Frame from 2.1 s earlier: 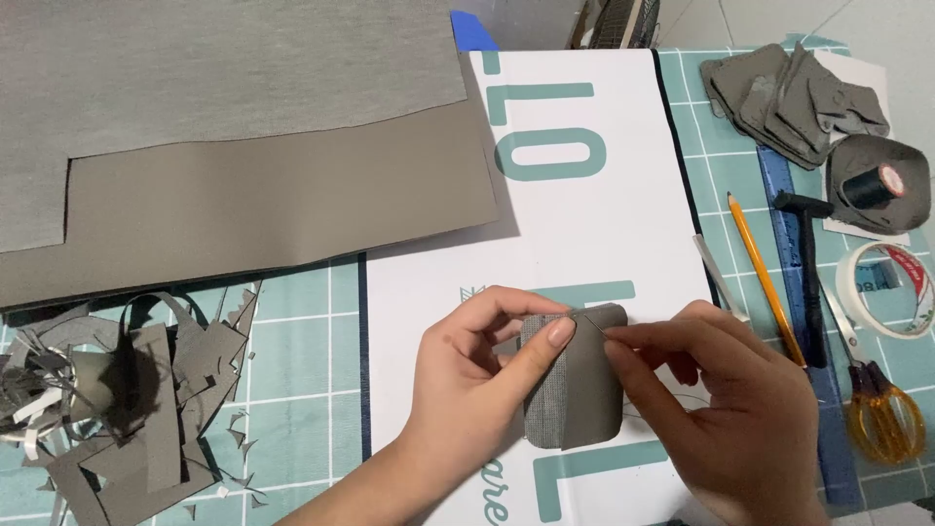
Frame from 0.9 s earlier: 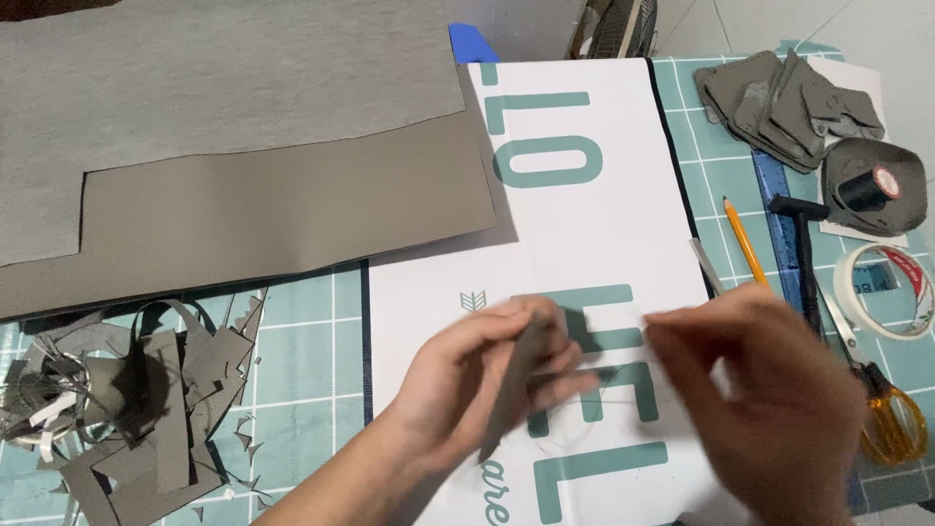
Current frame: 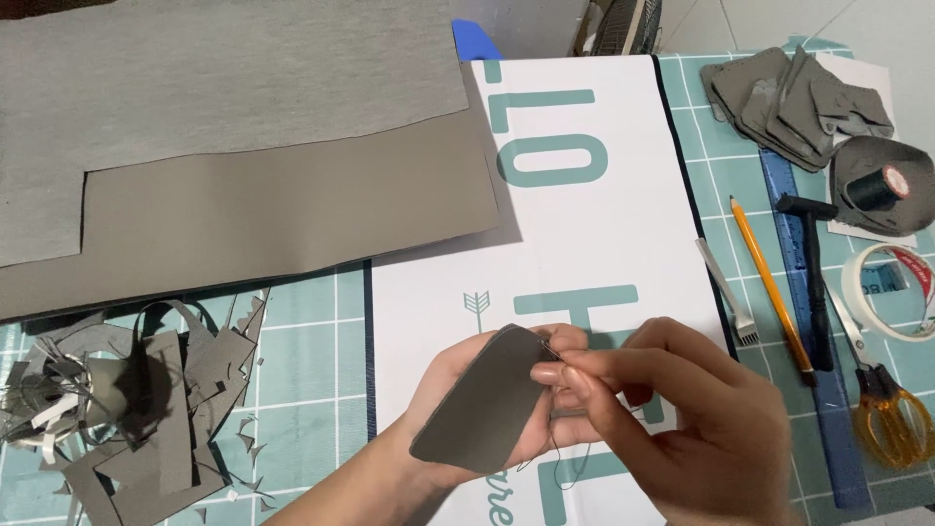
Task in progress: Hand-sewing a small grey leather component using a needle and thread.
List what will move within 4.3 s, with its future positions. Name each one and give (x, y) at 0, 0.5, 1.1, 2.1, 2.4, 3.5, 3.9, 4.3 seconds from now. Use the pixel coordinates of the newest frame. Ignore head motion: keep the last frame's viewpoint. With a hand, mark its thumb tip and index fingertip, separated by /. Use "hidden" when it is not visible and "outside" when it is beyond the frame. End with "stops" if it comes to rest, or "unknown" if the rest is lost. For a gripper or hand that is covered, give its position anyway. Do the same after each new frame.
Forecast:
small grey leather piece: (484, 400) (485, 401) (526, 417) (575, 439) (574, 417) (597, 436) (593, 423) (605, 435)
sewing needle with dark thread: (554, 352) (553, 352) (582, 356) (616, 369) (615, 359) (611, 357) (608, 364) (620, 366)
left hand: (546, 334)/(550, 350) (543, 336)/(552, 355) (555, 335)/(564, 332) (605, 400)/(606, 354) (593, 371)/(595, 334) (598, 363)/(594, 370) (591, 356)/(588, 366) (603, 374)/(602, 378)
right hand: (578, 372)/(575, 346) (579, 374)/(576, 352) (595, 377)/(599, 356) (632, 382)/(626, 381) (641, 375)/(631, 349) (632, 345)/(637, 359) (630, 351)/(619, 365) (633, 346)/(653, 357)

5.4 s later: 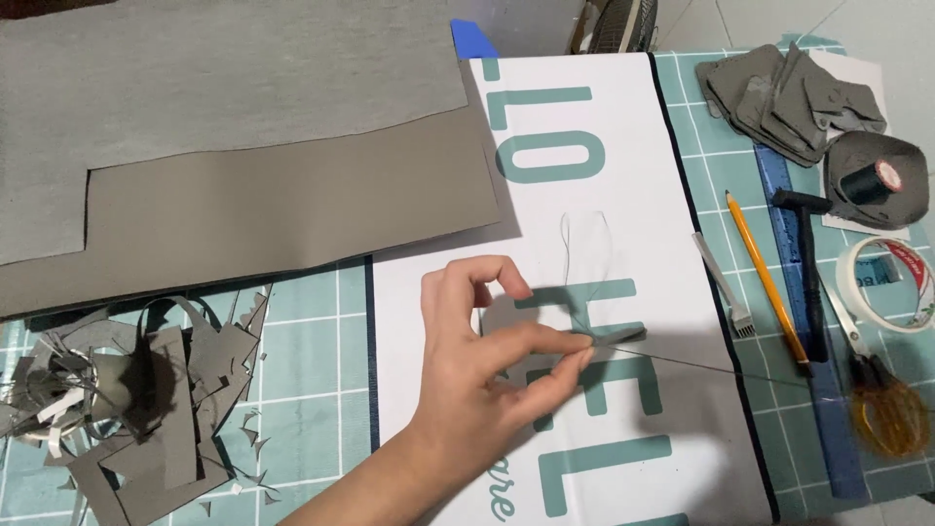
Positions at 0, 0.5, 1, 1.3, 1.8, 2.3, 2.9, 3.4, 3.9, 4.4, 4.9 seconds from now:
small grey leather piece: (606, 340) (572, 310) (574, 362) (572, 357) (561, 358) (564, 354) (570, 355) (573, 356) (584, 319) (582, 308) (575, 315)
sewing needle with dark thread: hidden hidden hidden (608, 298) (568, 320) (592, 341) (583, 317) (582, 317) (577, 323) (588, 330) (596, 326)
left hand: (586, 345)/(585, 344) (557, 319)/(552, 320) (558, 320)/(559, 317) (562, 323)/(567, 311) (554, 310)/(559, 298) (551, 312)/(559, 295) (556, 320)/(558, 302) (564, 323)/(557, 311) (544, 330)/(565, 327) (543, 322)/(560, 322) (568, 341)/(579, 343)

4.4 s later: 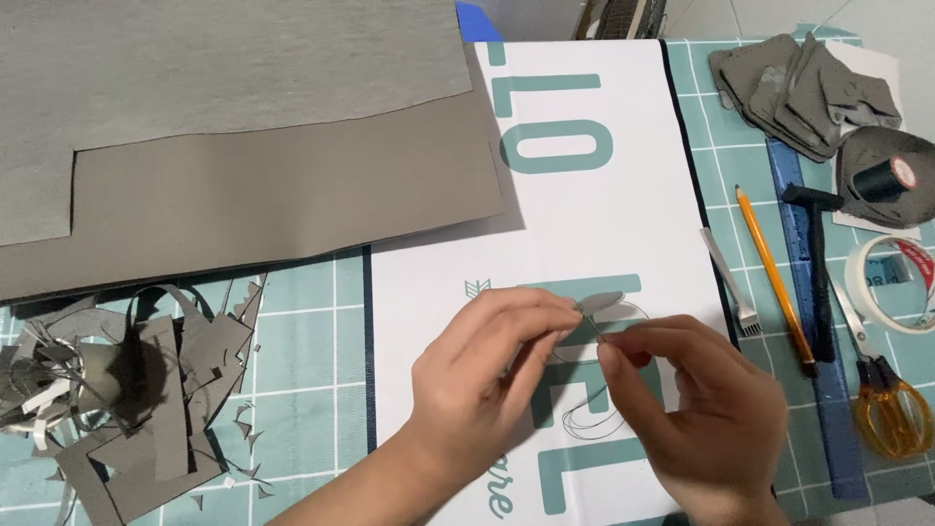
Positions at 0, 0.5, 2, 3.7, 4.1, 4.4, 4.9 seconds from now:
small grey leather piece: (593, 308) (586, 316) (622, 400) (603, 402) (598, 395) (590, 411) (518, 408)
sewing needle with dark thread: (596, 330) (608, 328) (709, 288) hidden (631, 389) (635, 384) (641, 374)
left hand: (552, 323)/(570, 323) (579, 343)/(590, 345) (613, 375)/(615, 350) (600, 368)/(603, 353) (620, 395)/(641, 349) (622, 391)/(626, 388) (570, 342)/(567, 363)
right hand: (604, 354)/(612, 347) (629, 342)/(641, 310) (715, 291)/(732, 251) (843, 328)/(835, 372) (638, 412)/(647, 405) (637, 417)/(650, 410) (663, 371)/(641, 302)

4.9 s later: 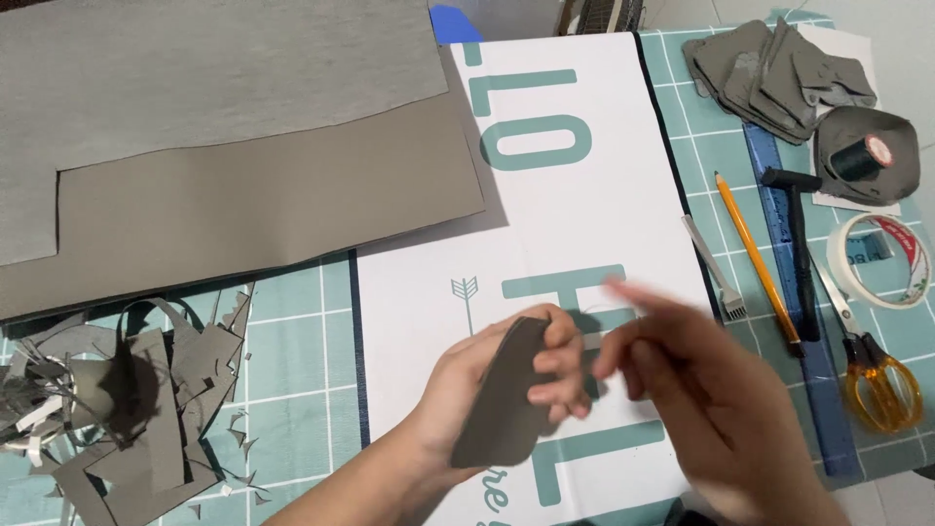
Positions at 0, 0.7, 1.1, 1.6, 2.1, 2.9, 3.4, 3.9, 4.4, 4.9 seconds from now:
small grey leather piece: (501, 396) (567, 384) (574, 373) (575, 381) (575, 380) (573, 327) (552, 334) (496, 399) stops
sewing needle with dark thread: (623, 357) (630, 340) (600, 337) (599, 333) (598, 328) (580, 333) (649, 301) (544, 344) (536, 337) (544, 333)
left hand: (549, 328)/(547, 349) (551, 318)/(557, 323) (560, 326)/(564, 328) (561, 327)/(573, 321) (563, 332)/(573, 322) (568, 341)/(559, 329) (532, 302)/(535, 297) (538, 325)/(527, 334) (535, 335)/(549, 341) (545, 324)/(551, 322)
right hand: (642, 352)/(618, 285) (633, 351)/(649, 331) (612, 369)/(625, 351) (614, 360)/(624, 349) (614, 357)/(619, 345) (598, 349)/(610, 363) (660, 327)/(663, 319) (571, 359)/(567, 346) (570, 353)/(562, 342) (576, 352)/(571, 342)

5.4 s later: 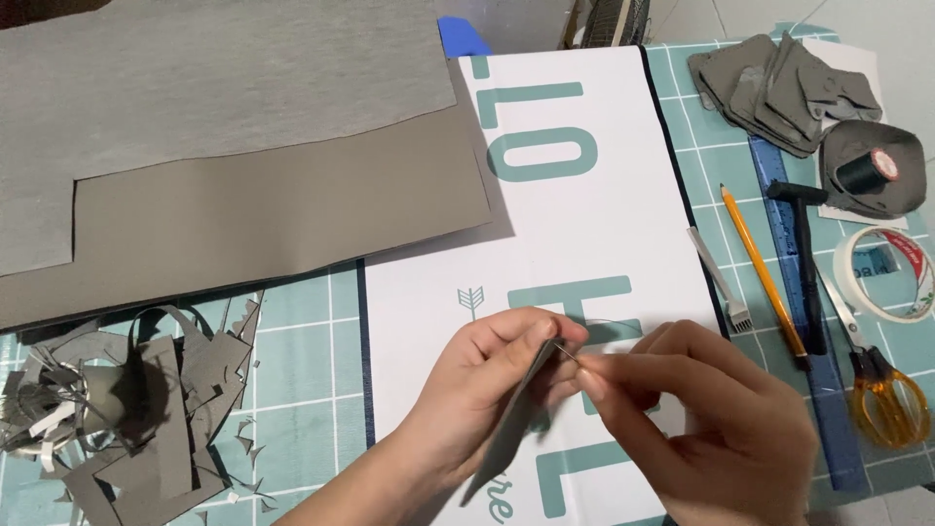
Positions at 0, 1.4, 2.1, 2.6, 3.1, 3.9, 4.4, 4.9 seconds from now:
small grey leather piece: (516, 413) (579, 421) (585, 391) (582, 412) (579, 403) (574, 403) (569, 416) (581, 410)
sewing needle with dark thread: (567, 354) (593, 349) (596, 361) (609, 358) (599, 365) (610, 358) (605, 365) (601, 367)
left hand: (548, 322)/(579, 341) (577, 360)/(612, 305) (583, 356)/(584, 359) (587, 356)/(587, 366) (586, 362)/(588, 373) (583, 370)/(583, 377) (581, 357)/(583, 371) (593, 372)/(596, 376)
right hand: (583, 378)/(596, 355) (623, 384)/(613, 354) (640, 356)/(633, 319) (629, 351)/(627, 371) (602, 366)/(623, 388) (634, 353)/(654, 364) (612, 371)/(635, 353) (605, 374)/(620, 385)

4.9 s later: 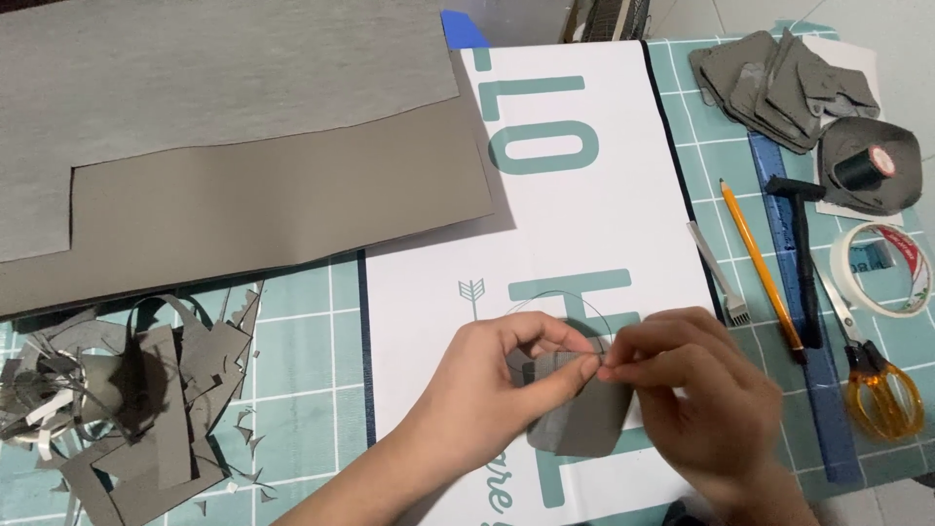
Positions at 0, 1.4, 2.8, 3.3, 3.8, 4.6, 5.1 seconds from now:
small grey leather piece: (580, 400) (609, 344) (571, 360) (564, 380) (567, 380) (565, 356) (564, 356)
sewing needle with dark thread: (600, 358) (794, 336) hidden (569, 330) (579, 327) (593, 323) (594, 326)
left hand: (593, 363)/(595, 367) (592, 351)/(596, 341) (556, 317)/(562, 314) (563, 316)/(568, 322) (567, 323)/(562, 323) (559, 321)/(557, 305) (561, 326)/(564, 315)
right hand: (604, 366)/(619, 376) (876, 327)/(882, 345) (757, 333)/(744, 317) (586, 365)/(584, 347) (622, 376)/(620, 364) (611, 340)/(614, 331) (607, 343)/(607, 334)

